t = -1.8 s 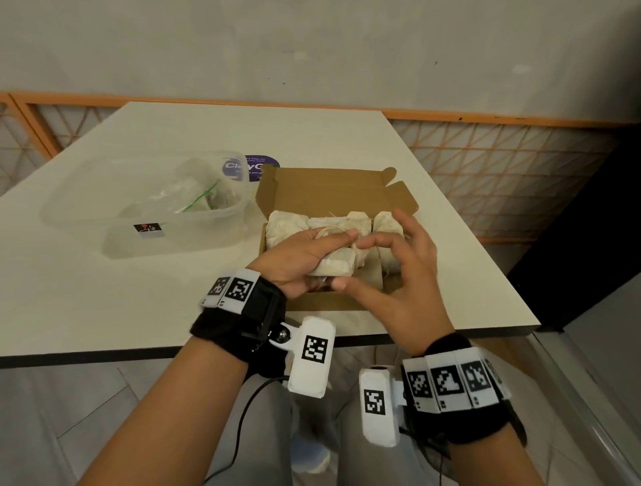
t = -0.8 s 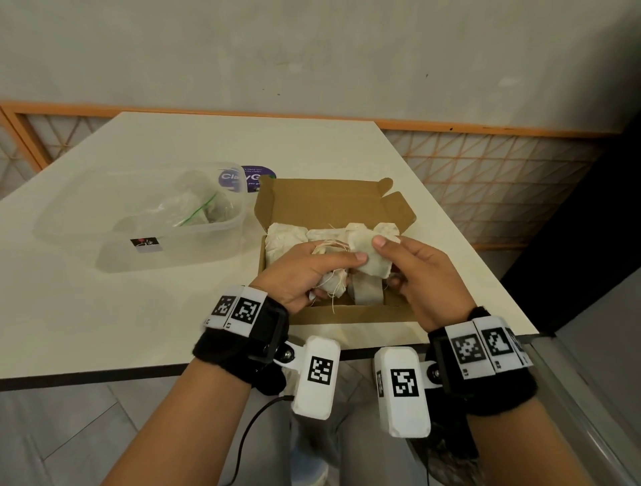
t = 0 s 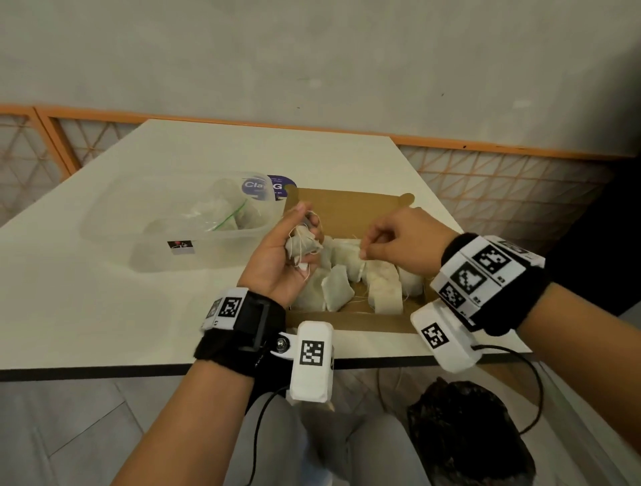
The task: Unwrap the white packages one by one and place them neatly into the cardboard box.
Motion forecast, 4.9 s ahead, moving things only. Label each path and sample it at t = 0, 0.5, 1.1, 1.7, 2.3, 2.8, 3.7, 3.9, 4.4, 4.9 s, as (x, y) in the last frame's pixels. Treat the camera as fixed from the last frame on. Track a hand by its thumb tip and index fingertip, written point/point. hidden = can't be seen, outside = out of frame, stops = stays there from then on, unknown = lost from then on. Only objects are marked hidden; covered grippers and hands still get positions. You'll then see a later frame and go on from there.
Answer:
bunch of white tea bags with strings: (302, 246) (303, 246) (305, 245) (330, 244) (345, 261) (341, 266) (338, 273) (345, 273) (343, 265) (342, 263)
white tea bag: (338, 288) (339, 288) (350, 269) (353, 272) hidden hidden hidden hidden hidden hidden
white tea bag: hidden hidden hidden hidden hidden (388, 243) (368, 256) (379, 251) (429, 272) (420, 282)
left hand: (308, 208)/(310, 208) (308, 210)/(313, 210) (306, 205)/(310, 218) (344, 226)/(349, 224) (355, 231)/(362, 245) (357, 241)/(362, 246) (357, 247)/(359, 257) (363, 242)/(362, 258) (353, 229)/(362, 244) (352, 229)/(360, 245)
right hand: (362, 251)/(362, 252) (334, 269)/(340, 266) (350, 246)/(356, 243) (351, 228)/(350, 229) (346, 276)/(357, 241) (396, 240)/(398, 239) (378, 251)/(367, 221) (386, 234)/(382, 228) (421, 261)/(417, 257) (412, 275)/(407, 267)

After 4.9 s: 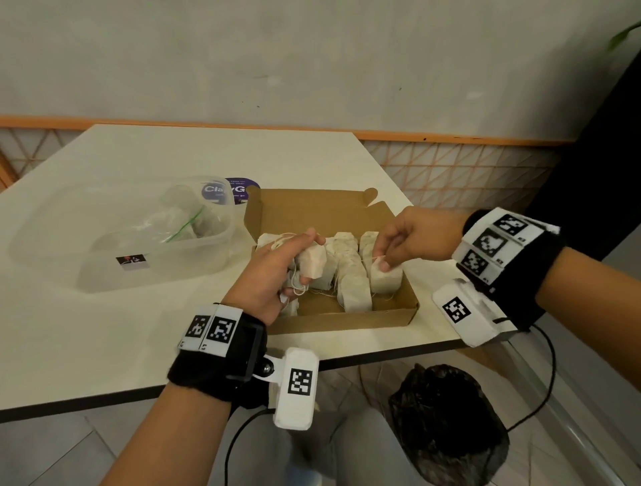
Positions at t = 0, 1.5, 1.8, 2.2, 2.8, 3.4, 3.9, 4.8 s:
bunch of white tea bags with strings: (306, 265) (299, 276) (301, 275) (297, 271) (296, 269) (277, 267) (298, 241) (281, 232)
white tea bag: hidden (326, 252) (333, 249) (369, 237) (381, 279) (374, 283) stops
left hand: (314, 229)/(323, 244) (322, 230)/(322, 247) (319, 239)/(323, 249) (312, 229)/(324, 242) (297, 214)/(320, 236) (278, 213)/(305, 226) (329, 247)/(318, 241) (312, 231)/(306, 245)
right hand: (378, 270)/(373, 263) (339, 253)/(335, 242) (347, 256)/(338, 235) (375, 227)/(370, 223) (381, 265)/(376, 257) (339, 234)/(346, 243) (339, 228)/(337, 232) (326, 214)/(319, 187)

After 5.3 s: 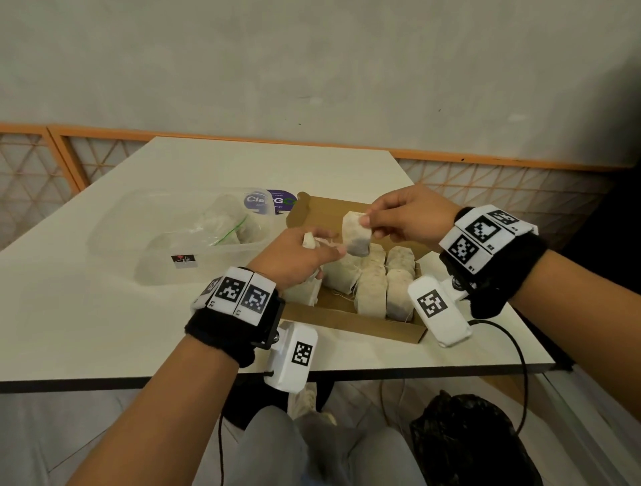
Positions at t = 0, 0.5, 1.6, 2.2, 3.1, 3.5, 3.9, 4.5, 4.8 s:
bunch of white tea bags with strings: (311, 245) (299, 248) (325, 262) (335, 266) (317, 243) (299, 254) (301, 252) (310, 258) (313, 234)
white tea bag: (357, 233) (391, 269) hidden hidden hidden hidden hidden hidden hidden
white tea bag: hidden hidden (365, 252) (363, 259) (359, 238) (349, 285) stops
white tea bag: hidden hidden hidden hidden hidden hidden hidden (339, 243) (356, 249)
left hand: (346, 245)/(344, 235) (330, 243)/(331, 249) (333, 240)/(348, 241) (368, 243)/(362, 252) (357, 248)/(352, 244) (303, 213)/(311, 220) (300, 212)/(312, 223) (319, 224)/(335, 230) (350, 244)/(347, 238)
right hand: (359, 223)/(364, 224) (396, 259)/(400, 259) (362, 250)/(366, 232) (370, 244)/(382, 221) (365, 227)/(364, 229) (350, 277)/(349, 270) (344, 266)/(343, 265) (346, 242)/(340, 234) (356, 235)/(351, 219)

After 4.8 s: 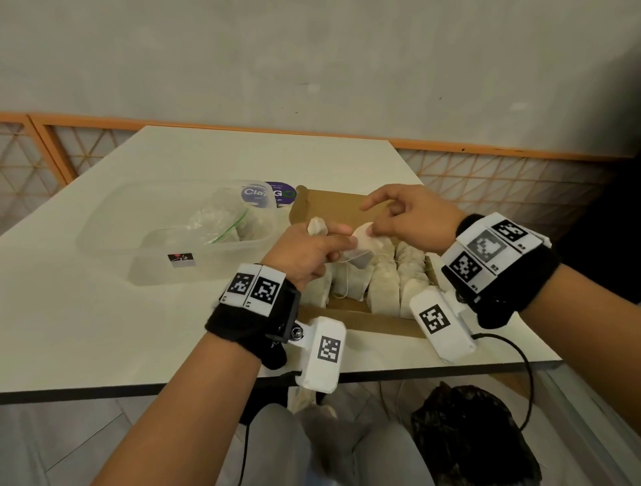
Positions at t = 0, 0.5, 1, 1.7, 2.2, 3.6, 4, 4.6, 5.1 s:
bunch of white tea bags with strings: (317, 229) (323, 267) hidden hidden hidden hidden hidden hidden hidden
white tea bag: (364, 246) (417, 270) (414, 276) hidden hidden hidden hidden hidden hidden
white tea bag: hidden hidden (332, 251) (361, 239) (382, 250) hidden hidden hidden hidden
clear plastic zip bag with green seal: (220, 220) (220, 220) (220, 220) (220, 220) (220, 220) (220, 220) (215, 211) (195, 198) (193, 192)
left hand: (356, 240)/(353, 233) (343, 241)/(342, 240) (320, 198)/(364, 237) (363, 248)/(367, 233) (362, 241)/(352, 232) (190, 217)/(184, 196) (212, 236)/(198, 235) (184, 202)/(186, 198) (187, 173)/(195, 176)
right hand: (363, 231)/(357, 213) (416, 264)/(420, 267) (401, 260)/(399, 241) (371, 234)/(367, 222) (393, 248)/(396, 246) (246, 231)/(243, 223) (236, 223)/(237, 213) (244, 192)/(221, 186) (197, 195)/(210, 161)

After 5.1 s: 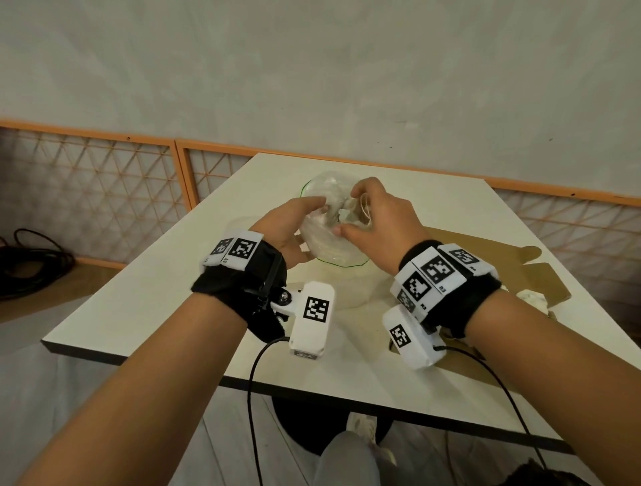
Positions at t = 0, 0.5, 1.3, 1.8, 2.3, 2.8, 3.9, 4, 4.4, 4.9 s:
clear plastic zip bag with green seal: (333, 220) (334, 218) (324, 220) (319, 226) (331, 231) (331, 229) (308, 263) stops
bunch of crumpled grey-white tea bags: (348, 208) (353, 200) (361, 203) (376, 205) (366, 209) (369, 211) (546, 351) (570, 357) (443, 320) (400, 280)
left hand: (328, 203)/(330, 206) (327, 201)/(347, 205) (314, 251)/(340, 205) (323, 224)/(330, 207) (336, 239)/(347, 213) (341, 241)/(351, 214) (412, 219)/(411, 210) (429, 243)/(433, 238) (390, 262)/(418, 267) (412, 252)/(437, 256)
right hand: (336, 223)/(350, 195) (330, 199)/(335, 178) (346, 213)/(344, 193) (358, 210)/(364, 197) (353, 235)/(355, 206) (347, 238)/(364, 209) (526, 364)/(535, 335) (547, 367)/(560, 341) (433, 342)/(445, 311) (386, 296)/(391, 250)

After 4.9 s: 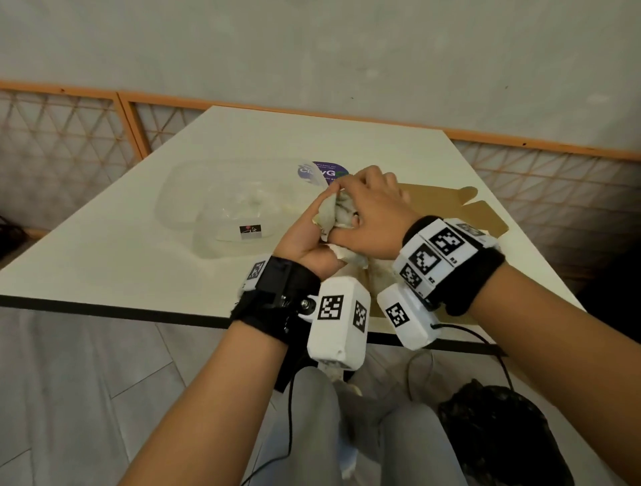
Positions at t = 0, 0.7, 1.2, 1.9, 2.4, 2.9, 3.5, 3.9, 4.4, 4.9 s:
bunch of crumpled grey-white tea bags: (338, 213) (385, 209) (381, 212) (425, 226) (421, 231) (394, 215) (391, 217) (390, 218) (392, 217) (400, 221)
white tea bag: hidden (459, 215) (477, 222) (473, 218) (468, 222) (456, 254) (431, 276) stops
left hand: (347, 186)/(371, 189) (384, 186)/(394, 192) (374, 189)/(397, 194) (452, 210)/(454, 203) (438, 216)/(450, 220) (412, 192)/(413, 190) (396, 194)/(401, 191) (398, 194)/(401, 196) (396, 194)/(400, 197) (409, 200)/(428, 194)
right hand: (323, 228)/(329, 186) (457, 225)/(464, 221) (472, 227)/(483, 222) (464, 226)/(477, 219) (466, 227)/(460, 216) (455, 244)/(456, 244) (452, 253)/(454, 246) (494, 293)/(504, 315) (470, 242)/(481, 248) (402, 207)/(405, 201)

